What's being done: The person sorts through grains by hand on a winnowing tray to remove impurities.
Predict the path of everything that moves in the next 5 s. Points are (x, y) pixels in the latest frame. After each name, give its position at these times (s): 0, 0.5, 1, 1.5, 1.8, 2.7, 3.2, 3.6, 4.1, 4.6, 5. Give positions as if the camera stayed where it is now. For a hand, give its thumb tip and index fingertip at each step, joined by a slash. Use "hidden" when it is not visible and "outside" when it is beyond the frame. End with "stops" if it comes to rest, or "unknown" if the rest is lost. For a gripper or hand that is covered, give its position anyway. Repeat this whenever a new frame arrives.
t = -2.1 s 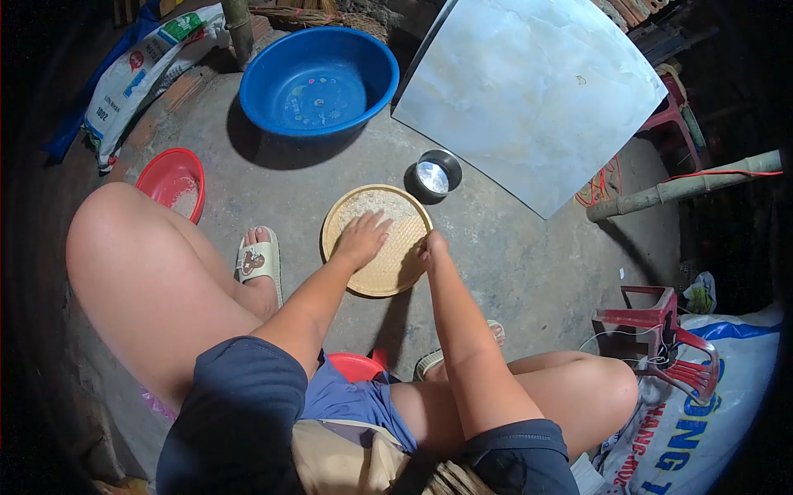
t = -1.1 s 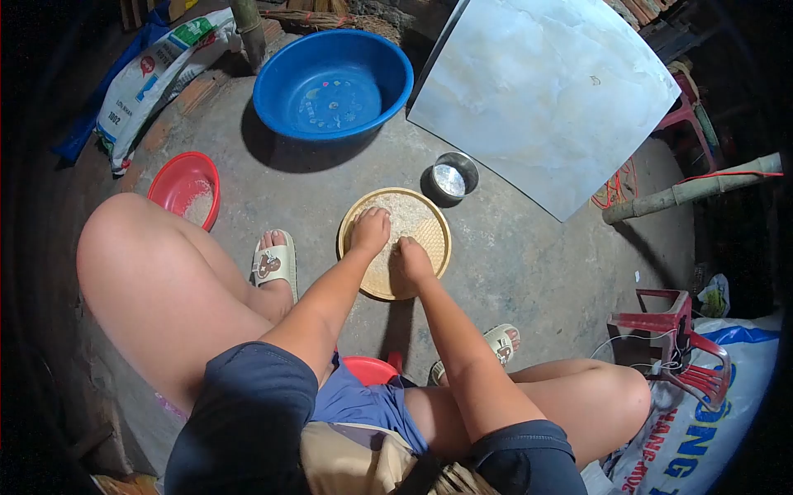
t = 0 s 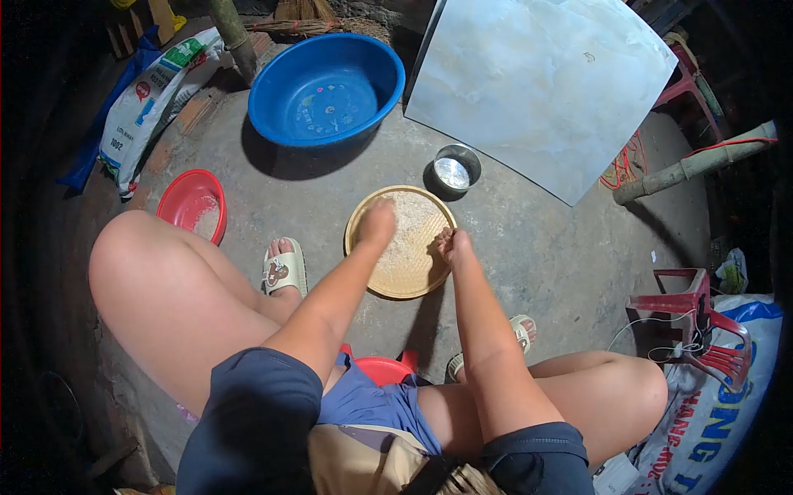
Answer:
left hand: (388, 210)/(391, 201) (377, 220)/(381, 208) (427, 227)/(426, 221) (410, 248)/(415, 240) (431, 230)/(431, 223) (425, 231)/(425, 219) (422, 233)/(421, 230) (424, 226)/(433, 213) (426, 234)/(428, 228) (377, 200)/(382, 198) (345, 196)/(350, 194)
right hand: (452, 229)/(444, 228) (444, 235)/(443, 236) (437, 218)/(423, 222) (457, 231)/(450, 232) (440, 225)/(427, 227) (443, 229)/(432, 232) (447, 232)/(438, 233) (451, 227)/(440, 227) (450, 229)/(440, 230) (477, 164)/(460, 161) (432, 241)/(449, 225)

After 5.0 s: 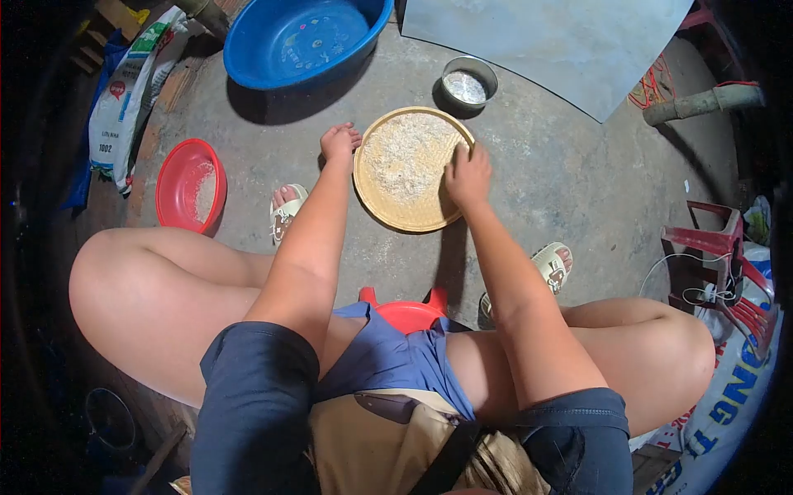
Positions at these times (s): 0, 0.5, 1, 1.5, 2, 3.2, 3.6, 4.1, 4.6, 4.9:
left hand: (346, 128)/(351, 124) (386, 128)/(389, 122) (386, 143)/(390, 134) (427, 146)/(427, 141) (383, 163)/(382, 157) (419, 139)/(418, 133) (382, 164)/(384, 159) (383, 151)/(383, 148) (388, 136)/(403, 147) (380, 137)/(395, 139)
right hand: (450, 164)/(468, 145) (437, 171)/(440, 151) (441, 163)/(443, 157) (441, 129)/(420, 136) (431, 122)/(419, 132) (426, 129)/(416, 128) (459, 136)/(445, 134) (472, 121)/(473, 127) (425, 152)/(426, 151) (412, 145)/(416, 133)

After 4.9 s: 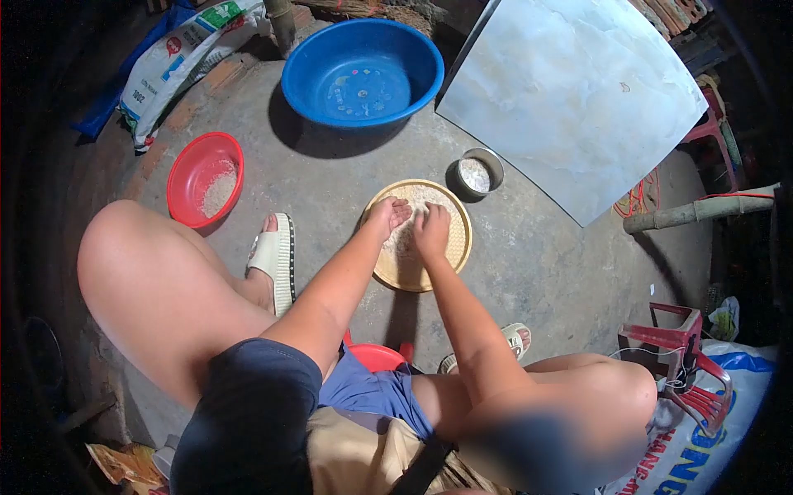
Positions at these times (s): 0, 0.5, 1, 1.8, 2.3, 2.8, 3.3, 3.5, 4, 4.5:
left hand: (394, 199)/(405, 204) (393, 188)/(402, 195) (419, 196)/(422, 191) (439, 198)/(441, 193) (432, 209)/(432, 201) (409, 247)/(419, 236) (421, 226)/(421, 219) (425, 211)/(425, 202) (396, 244)/(397, 236) (417, 252)/(423, 237)
right hand: (422, 214)/(428, 205) (404, 204)/(406, 197) (464, 216)/(457, 219) (461, 216)/(449, 216) (455, 223)/(446, 223) (456, 229)/(457, 232) (438, 224)/(427, 226) (444, 209)/(430, 207) (455, 229)/(447, 226) (460, 222)/(449, 220)

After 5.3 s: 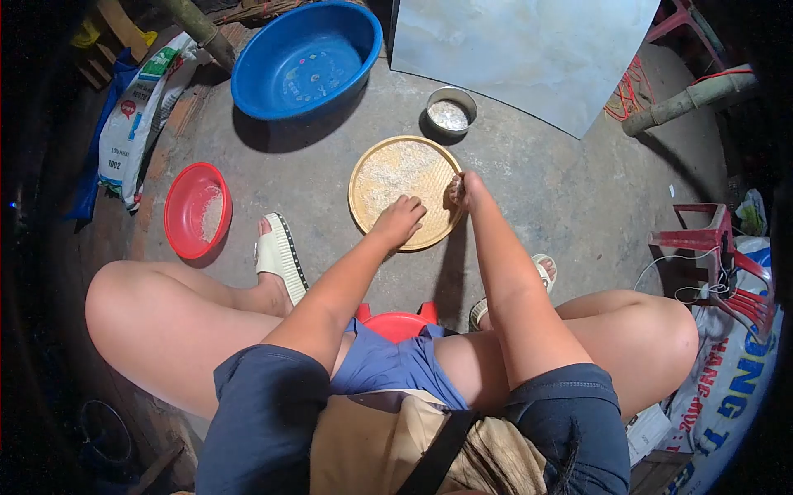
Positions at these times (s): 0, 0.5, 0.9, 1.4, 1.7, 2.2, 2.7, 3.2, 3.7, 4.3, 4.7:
round yellow woven winnowing tray: (406, 193) (406, 193) (406, 193) (412, 193) (376, 185) (365, 155) (226, 51) (112, 145) (93, 251) (143, 317) (154, 378)
left hand: (420, 222)/(422, 211) (432, 181)/(430, 171) (389, 164)/(385, 158) (361, 182)/(351, 181) (326, 174)/(319, 171) (305, 146)/(305, 147) (153, 67)/(161, 71) (59, 180)/(70, 172) (53, 293)/(61, 282) (101, 360)/(106, 350) (120, 406)/(119, 389)
right hand: (457, 174)/(459, 177) (434, 169)/(424, 172) (480, 104)/(461, 122) (464, 176)/(472, 178) (438, 166)/(447, 161) (425, 127)/(433, 132) outside (179, 18)/(192, 26) (123, 119)/(133, 116) (150, 162)/(157, 165) (122, 253)/(132, 249)

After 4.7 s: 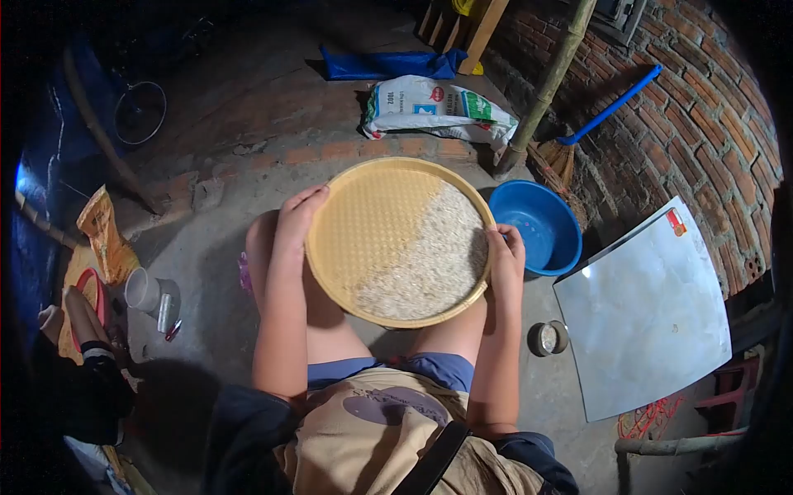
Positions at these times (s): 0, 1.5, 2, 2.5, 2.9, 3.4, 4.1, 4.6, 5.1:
round yellow woven winnowing tray: (400, 241) (509, 260) (473, 256) (454, 253) (488, 267) (476, 269) stops
left hand: (327, 191)/(334, 189) (453, 211)/(453, 202) (414, 211)/(419, 207) (404, 199)/(411, 197) (441, 217)/(446, 215) (430, 222)/(435, 218) (421, 219)/(425, 214) (465, 258)/(478, 238) (454, 289)/(465, 277)
right hand: (493, 225)/(490, 228) (569, 267)/(566, 268) (538, 258)/(536, 261) (517, 263)/(515, 265) (550, 281)/(547, 282) (542, 278)/(538, 278) (532, 276)/(528, 265) stops

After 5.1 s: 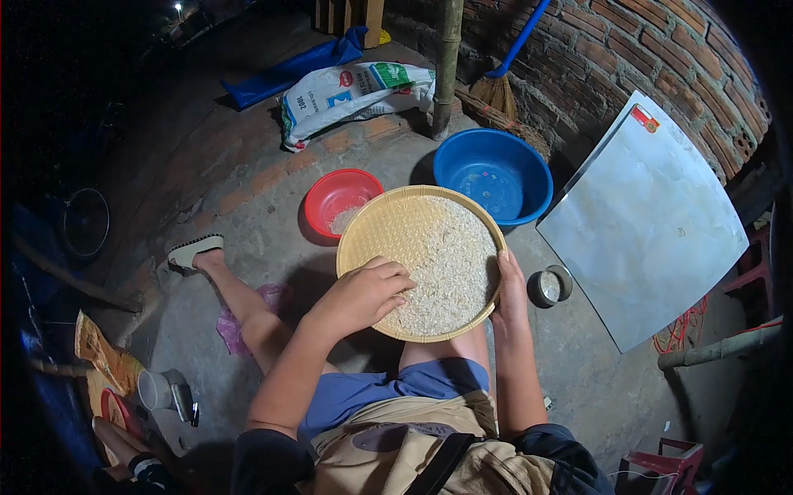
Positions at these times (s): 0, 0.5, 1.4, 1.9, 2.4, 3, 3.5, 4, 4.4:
round yellow woven winnowing tray: (423, 264) (421, 266) (428, 274) (429, 273) (427, 272) (424, 269) (439, 268) (386, 275) (390, 274)
left hand: (404, 304)/(412, 285) (398, 297)/(403, 290) (401, 289)/(405, 281) (401, 281)/(405, 268) (346, 253)/(344, 241) (355, 258)/(358, 244) (374, 256)/(373, 240) (316, 267)/(318, 252) (322, 263)/(321, 247)
right hand: (503, 250)/(490, 239) (501, 251)/(488, 241) (498, 260)/(487, 252) (499, 260)/(488, 251) (500, 258)/(488, 250) (497, 253)/(483, 245) (508, 257)/(503, 246) (455, 265)/(454, 248) (460, 268)/(461, 253)

